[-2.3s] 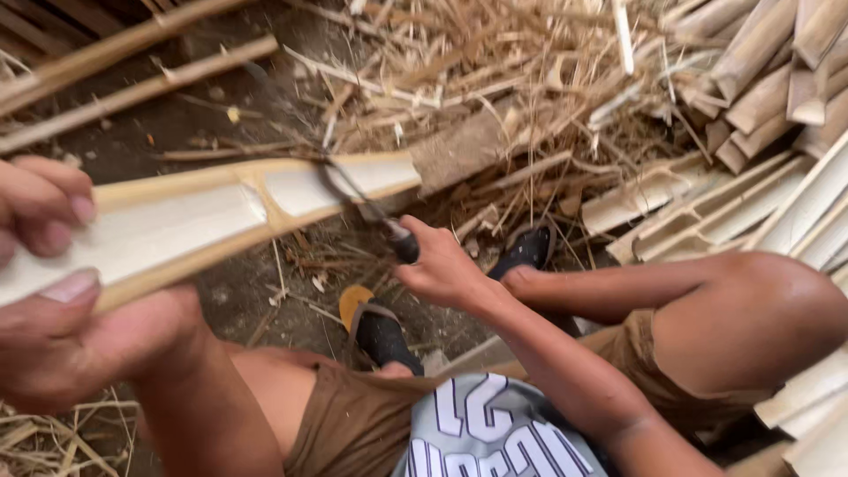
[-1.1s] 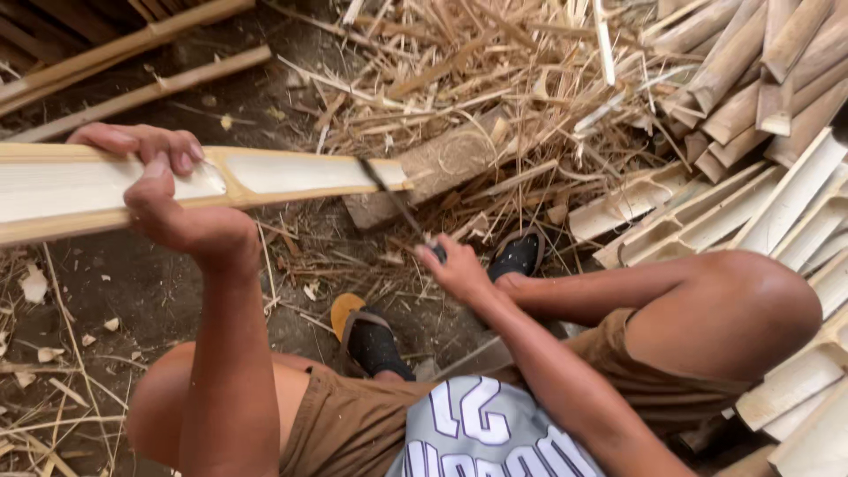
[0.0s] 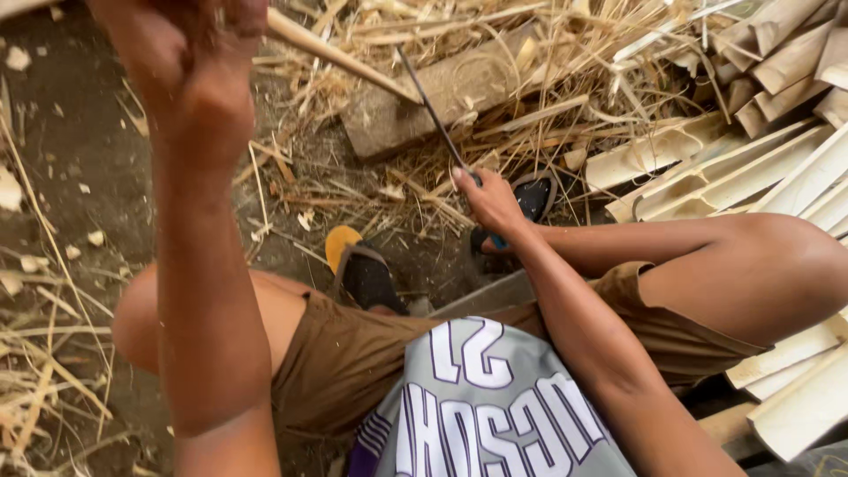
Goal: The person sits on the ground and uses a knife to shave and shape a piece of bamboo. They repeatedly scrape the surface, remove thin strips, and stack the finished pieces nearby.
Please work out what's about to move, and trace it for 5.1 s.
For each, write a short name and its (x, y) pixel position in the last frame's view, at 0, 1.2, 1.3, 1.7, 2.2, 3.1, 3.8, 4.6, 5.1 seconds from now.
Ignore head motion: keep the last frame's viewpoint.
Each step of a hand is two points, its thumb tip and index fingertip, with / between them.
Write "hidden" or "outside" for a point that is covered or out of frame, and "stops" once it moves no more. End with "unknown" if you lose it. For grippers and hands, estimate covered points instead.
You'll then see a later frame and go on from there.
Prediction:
split bamboo piece with a middle node: (285, 33) (255, 10) (196, 19) (186, 5) (151, 40) (149, 77) (141, 88) (150, 61) (139, 70)
long knife with a black and blue handle: (444, 133) (440, 124) (436, 142) (429, 115) (454, 142) (416, 145) (418, 155) (437, 124) (388, 157)
left hand: outside (231, 5)/outside (240, 21)/outside outside (190, 6)/outside (63, 69)/outside (113, 103)/(161, 69) (12, 55)/(75, 19) (39, 53)/outside
right hand: (444, 166)/(455, 188) (445, 174)/(453, 194) (440, 165)/(451, 181) (434, 159)/(441, 181) (453, 173)/(462, 185) (429, 176)/(433, 187) (441, 203)/(447, 213) (443, 156)/(452, 169) (410, 196)/(416, 196)

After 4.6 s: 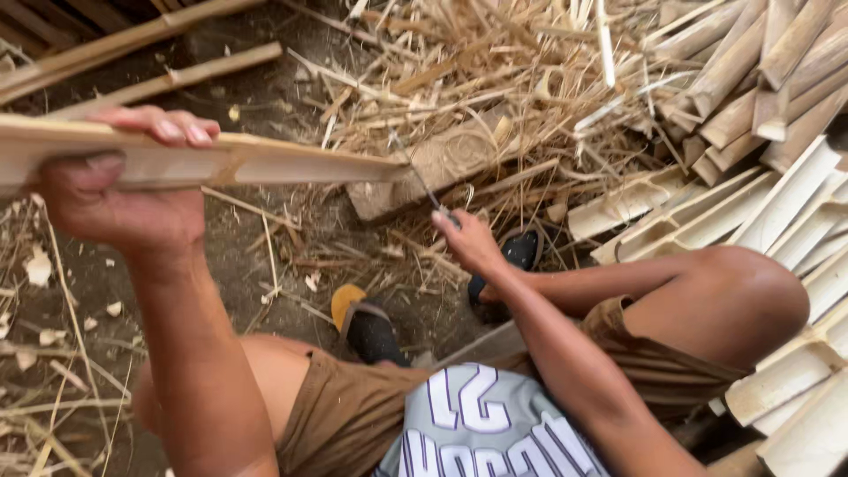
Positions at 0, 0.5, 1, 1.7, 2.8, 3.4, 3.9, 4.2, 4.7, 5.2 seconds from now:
split bamboo piece with a middle node: (199, 159) (188, 166) (186, 144) (198, 80) (180, 183) (191, 182) (187, 189) (197, 175) (206, 169) (206, 174)
long knife with a black and blue handle: (431, 195) (387, 225) (427, 208) (426, 214) (471, 80) (424, 106) (393, 167) (488, 85) (446, 92) (409, 135)
left hand: (98, 160)/(148, 133) (116, 157)/(129, 118) (183, 144)/(123, 85) (279, 88)/(235, 57) (204, 164)/(215, 148) (225, 162)/(233, 147) (234, 160)/(236, 144) (241, 155)/(245, 142) (260, 149)/(259, 136) (268, 148)/(262, 133)
right hand: (437, 222)/(446, 233) (408, 259)/(414, 259) (441, 237)/(448, 256) (435, 264)/(440, 256) (430, 171)/(444, 159) (421, 185)/(430, 176) (416, 227)/(425, 219) (431, 179)/(441, 171) (434, 176)/(449, 173) (430, 205)/(438, 200)

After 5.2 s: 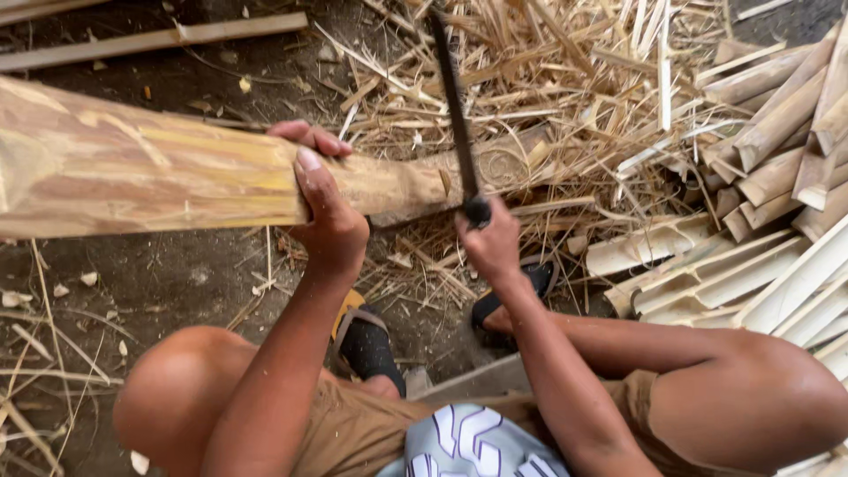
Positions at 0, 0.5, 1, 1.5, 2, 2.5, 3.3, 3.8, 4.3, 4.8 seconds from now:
split bamboo piece with a middle node: (238, 175) (231, 142) (369, 74) outside outside outside stops
long knife with a black and blue handle: (461, 133) (456, 166) (516, 155) (516, 155) (516, 155) (516, 155) (516, 155) (516, 155) (445, 150) (372, 145)
left hand: (314, 148)/(307, 126) (318, 148)/(289, 111) (401, 93)/(398, 89) outside (776, 294)/(763, 290) (730, 314)/(714, 304) (725, 346)/outside (415, 196)/(425, 141) (0, 297)/outside (104, 135)/(44, 118)
right hand: (466, 210)/(475, 205) (457, 226)/(469, 220) (466, 265)/(477, 221) outside/(845, 247) (759, 273)/(760, 283) (708, 341)/(745, 344) (743, 267)/(738, 217) (459, 131)/(424, 152) (448, 210)/(456, 197) (409, 270)/(415, 235)

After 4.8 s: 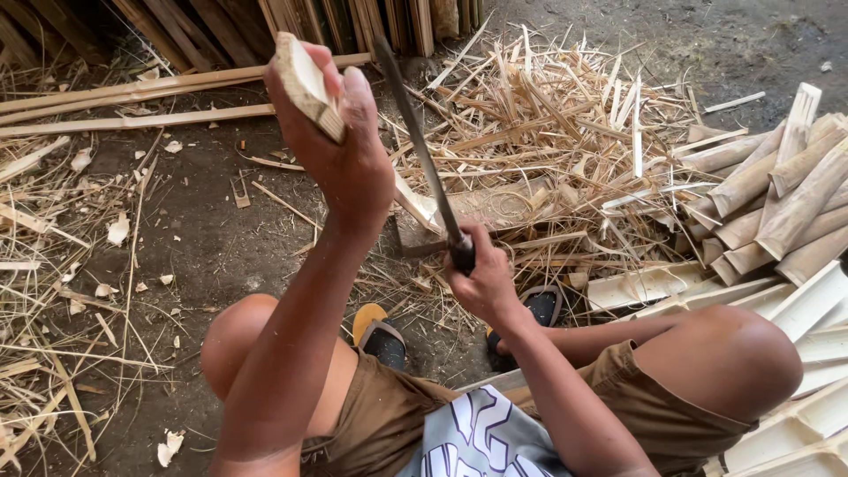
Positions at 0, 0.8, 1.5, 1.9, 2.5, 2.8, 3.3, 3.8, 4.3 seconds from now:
split bamboo piece with a node near one end: (358, 146) (345, 172) (432, 167) (500, 186) (502, 179) (469, 188) (437, 188) (372, 174) (379, 178)
long knife with a black and blue handle: (427, 166) (422, 204) (438, 224) (416, 220) (401, 210) (401, 214) (407, 223) (402, 214) (420, 220)
left hand: (352, 76)/(334, 67) (366, 134)/(335, 124) (348, 188)/(297, 155) (375, 232)/(323, 209) (379, 234)/(324, 207) (367, 223)/(314, 200) (339, 202)/(285, 179) (284, 183)/(230, 148) (288, 186)/(229, 136)
right hand: (450, 257)/(455, 233) (452, 276)/(458, 266) (457, 282)/(467, 276) (442, 299)/(449, 284) (444, 306)/(452, 291) (431, 287)/(440, 270) (441, 292)/(441, 280) (432, 277)/(434, 269) (436, 276)/(443, 271)

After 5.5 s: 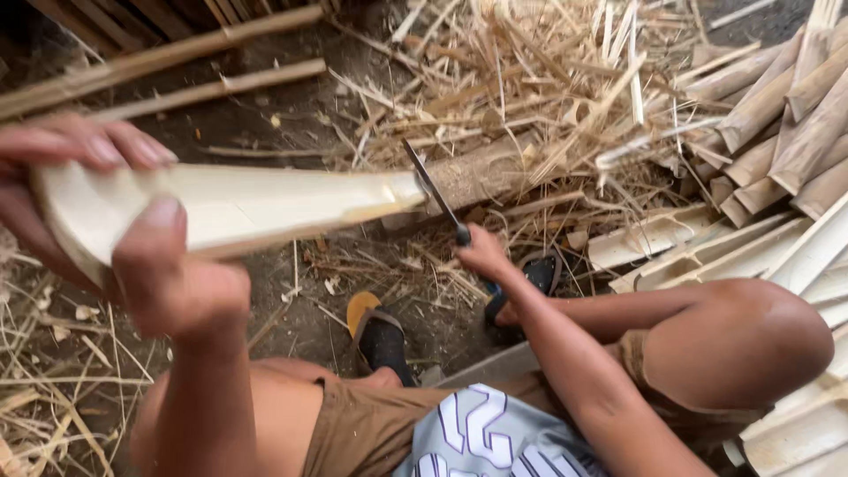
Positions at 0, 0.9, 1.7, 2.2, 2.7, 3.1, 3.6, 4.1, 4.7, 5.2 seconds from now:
split bamboo piece with a node near one end: (252, 205) (391, 307) (376, 306) (340, 275) (316, 258) (283, 236) (258, 206) (216, 175) (181, 194) (174, 197)
long knife with a black and blue handle: (440, 199) (371, 183) (391, 238) (396, 207) (395, 209) (404, 188) (424, 173) (436, 197) (371, 190) (421, 203)
left hand: (173, 218)/(82, 188) (374, 392)/(293, 373) (367, 377)/(274, 353) (289, 317)/(207, 298) (241, 282)/(154, 267) (190, 277)/(96, 246) (154, 243)/(125, 261) (87, 178)/(76, 140) outside/(33, 152) outside/(8, 148)
right hand: (455, 248)/(461, 241) (433, 308)/(437, 291) (429, 304)/(429, 274) (434, 269)/(438, 253) (418, 259)/(422, 250) (425, 247)/(430, 232) (438, 234)/(443, 224) (454, 241)/(459, 233) (400, 262)/(401, 242) (433, 253)/(439, 239)

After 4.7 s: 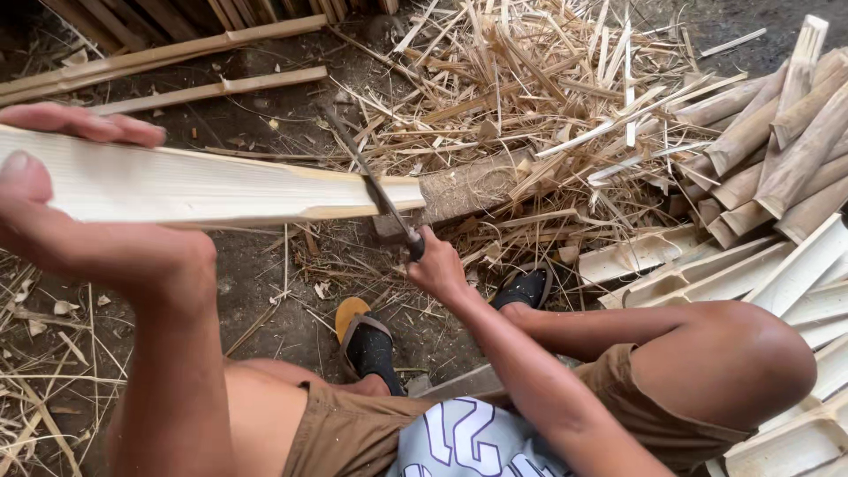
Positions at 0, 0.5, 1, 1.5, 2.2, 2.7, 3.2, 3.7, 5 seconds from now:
split bamboo piece with a node near one end: (205, 188) (198, 191) (207, 194) (220, 192) (218, 199) (282, 179) (272, 189) (245, 184) (293, 209)
long knife with a black and blue handle: (380, 195) (427, 210) (438, 217) (408, 228) (440, 232) (402, 197) (353, 198) (440, 196) (413, 203)
left hand: (28, 180)/(72, 141) (12, 173)/(47, 136) (35, 158)/(51, 129) (74, 165)/(67, 136) (65, 155)/(92, 115) (134, 179)/(212, 124) (74, 187)/(186, 142) (28, 181)/(148, 135) (106, 191)/(230, 200)
right hand: (405, 266)/(407, 247) (437, 260)/(443, 246) (455, 255)/(459, 243) (433, 279)/(438, 260) (456, 278)/(463, 268) (425, 252)/(426, 265) (399, 277)/(407, 276) (440, 238)/(442, 260) (431, 263)/(443, 267)

